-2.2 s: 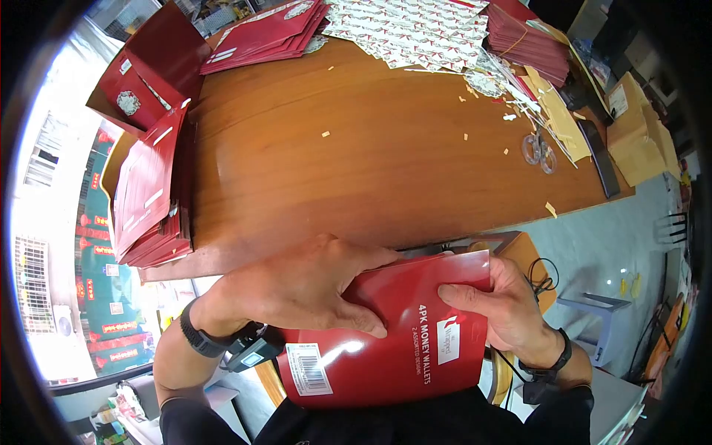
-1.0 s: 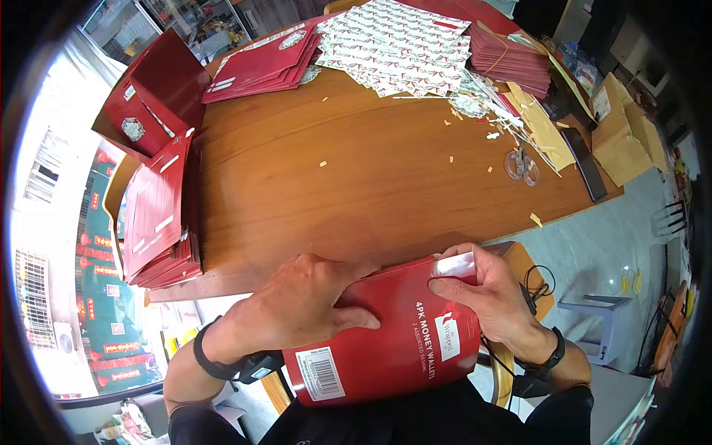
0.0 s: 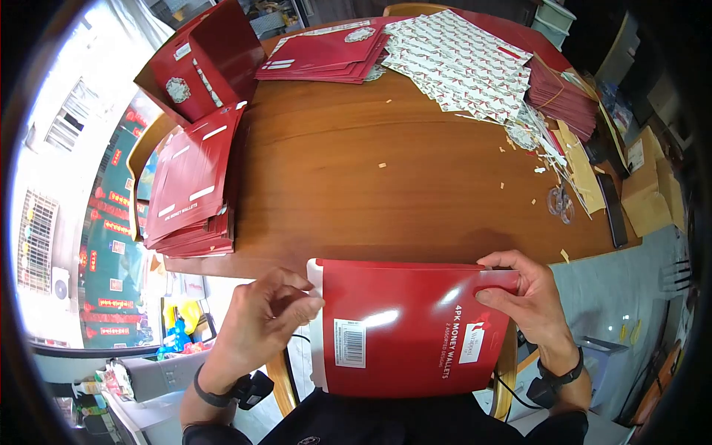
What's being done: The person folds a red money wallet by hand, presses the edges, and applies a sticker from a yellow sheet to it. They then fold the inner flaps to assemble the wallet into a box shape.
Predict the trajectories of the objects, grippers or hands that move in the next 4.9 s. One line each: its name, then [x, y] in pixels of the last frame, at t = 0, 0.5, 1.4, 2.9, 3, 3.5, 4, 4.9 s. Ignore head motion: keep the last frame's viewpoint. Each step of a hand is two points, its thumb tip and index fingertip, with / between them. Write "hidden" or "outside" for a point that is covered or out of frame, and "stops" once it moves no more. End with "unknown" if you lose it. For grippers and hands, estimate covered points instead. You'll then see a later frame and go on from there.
left hand: [315, 299]/[304, 294] [352, 308]/[362, 289] [367, 307]/[375, 291] [361, 302]/[367, 272] [362, 300]/[364, 275] [349, 293]/[345, 284] [340, 294]/[335, 288] [348, 282]/[341, 276]
right hand: [478, 296]/[480, 265] [480, 299]/[479, 269] [414, 306]/[425, 287] [399, 299]/[390, 287] [407, 294]/[399, 286] [419, 291]/[411, 282] [438, 292]/[434, 286] [468, 278]/[463, 271]

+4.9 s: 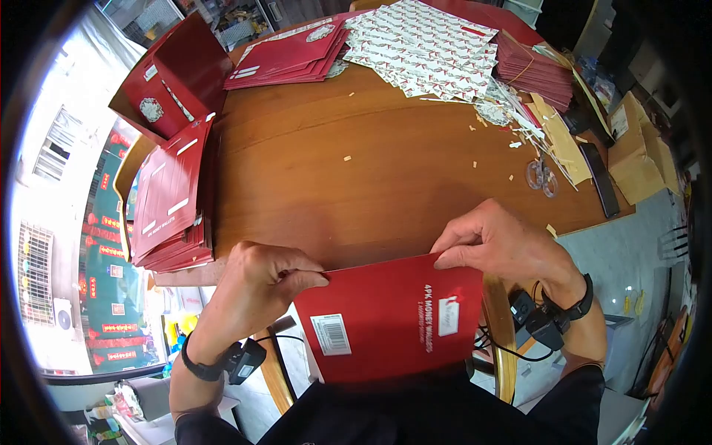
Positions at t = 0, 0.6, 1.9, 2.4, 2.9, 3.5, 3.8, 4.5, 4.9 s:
red cardboard money wallet package: [389, 319] [388, 286] [369, 244] [349, 174] [294, 193] [312, 250] [316, 257] [327, 264] [338, 267]
left hand: [318, 279]/[312, 273] [299, 287]/[301, 269] [270, 194]/[270, 186] [276, 168]/[285, 172] [186, 211]/[214, 222] [253, 230]/[262, 252] [273, 231]/[280, 249] [280, 231]/[292, 239] [287, 239]/[296, 237]
right hand: [442, 263]/[438, 257] [484, 268]/[478, 261] [489, 262]/[472, 166] [464, 158]/[476, 75] [444, 152]/[447, 88] [429, 146]/[423, 109] [338, 214]/[330, 182] [347, 232]/[328, 221] [357, 236]/[333, 229]

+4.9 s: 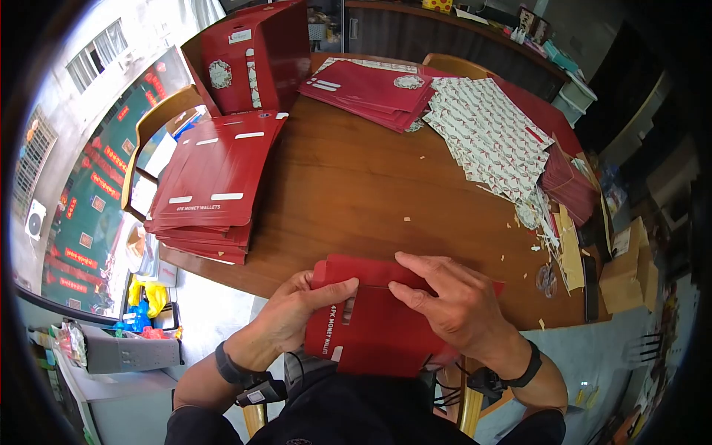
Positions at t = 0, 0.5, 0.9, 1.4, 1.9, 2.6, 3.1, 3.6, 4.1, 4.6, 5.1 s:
red cardboard money wallet package: [392, 318] [394, 321] [391, 325] [393, 334] [409, 333] [407, 327] [421, 323] [427, 322] [418, 322] [401, 332] [404, 330]
left hand: [351, 280]/[356, 279] [356, 304]/[359, 292] [360, 302]/[361, 294] [351, 303]/[354, 307] [360, 311]/[368, 309] [369, 331]/[391, 293] [376, 330]/[397, 289] [380, 325]/[396, 285] [370, 313]/[384, 279] [368, 319]/[388, 283] [326, 291]/[313, 280]
right hand: [415, 297]/[400, 286] [410, 295]/[398, 263] [414, 296]/[403, 263] [396, 313]/[398, 283] [418, 322]/[393, 326] [398, 320]/[380, 336] [405, 325]/[386, 327] [411, 322]/[389, 328] [396, 340]/[390, 326] [403, 320]/[406, 290] [402, 317]/[410, 288]

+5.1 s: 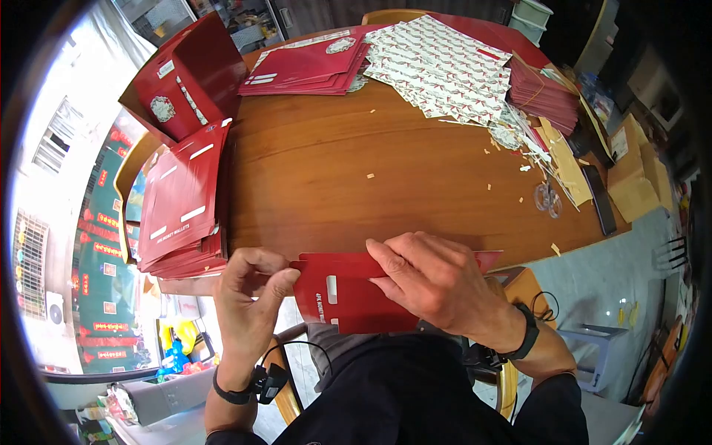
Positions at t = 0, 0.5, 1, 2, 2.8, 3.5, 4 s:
red cardboard money wallet package: [387, 293] [391, 305] [386, 320] [378, 320] [375, 314] [381, 303] [388, 293]
left hand: [296, 273]/[280, 266] [322, 292]/[328, 277] [319, 308]/[328, 293] [331, 307]/[332, 304] [330, 304]/[326, 273] [357, 303]/[366, 257] [335, 288]/[340, 251]
right hand: [384, 279]/[378, 246] [377, 289]/[371, 257] [360, 299]/[353, 268] [359, 311]/[350, 281] [378, 301]/[367, 270] [388, 292]/[382, 262] [467, 262]/[459, 253]

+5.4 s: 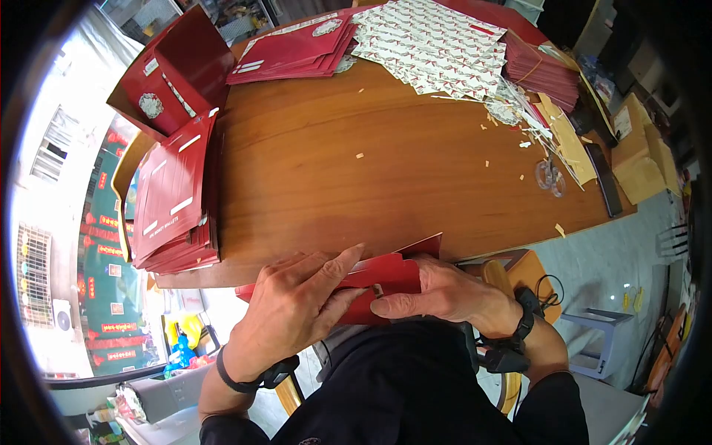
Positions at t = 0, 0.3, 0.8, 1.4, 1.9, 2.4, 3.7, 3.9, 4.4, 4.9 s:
red cardboard money wallet package: [352, 291] [351, 288] [347, 285] [352, 293] [358, 290] [364, 292] [387, 288] [387, 291] [378, 293] [388, 296]
left hand: [351, 297]/[357, 248] [353, 301]/[360, 251] [334, 289]/[339, 238] [346, 291]/[352, 239] [345, 282]/[350, 241] [333, 283]/[338, 252] [328, 281]/[331, 266] [330, 278]/[333, 271] [325, 268]/[320, 266] [313, 264]/[310, 266]
right hand: [375, 306]/[348, 288] [371, 301]/[348, 288] [376, 283]/[395, 249] [386, 274]/[372, 241] [393, 272]/[381, 248] [388, 267]/[378, 245] [397, 269]/[391, 255] [381, 272]/[380, 261] [402, 249]/[396, 245] [453, 240]/[453, 238]

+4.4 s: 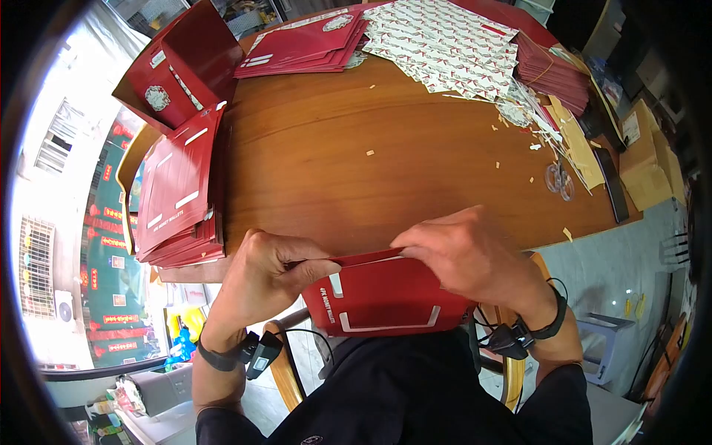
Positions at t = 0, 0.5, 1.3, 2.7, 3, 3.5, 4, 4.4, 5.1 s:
red cardboard money wallet package: [387, 293] [396, 296] [437, 228] [384, 162] [377, 155] [373, 164] [377, 172] [377, 190] [374, 187]
left hand: [333, 266]/[328, 264] [321, 262]/[317, 264] [285, 166]/[299, 157] [312, 124]/[310, 97] [300, 129]/[281, 106] [311, 136]/[313, 126] [317, 140]/[318, 129] [326, 147]/[325, 130] [326, 151]/[315, 121]
right hand: [412, 249]/[406, 245] [463, 242]/[463, 239] [575, 170]/[584, 163] [434, 88]/[433, 71] [432, 102]/[438, 81] [423, 110]/[427, 93] [428, 110]/[427, 93] [440, 140]/[428, 123] [438, 135]/[423, 124]

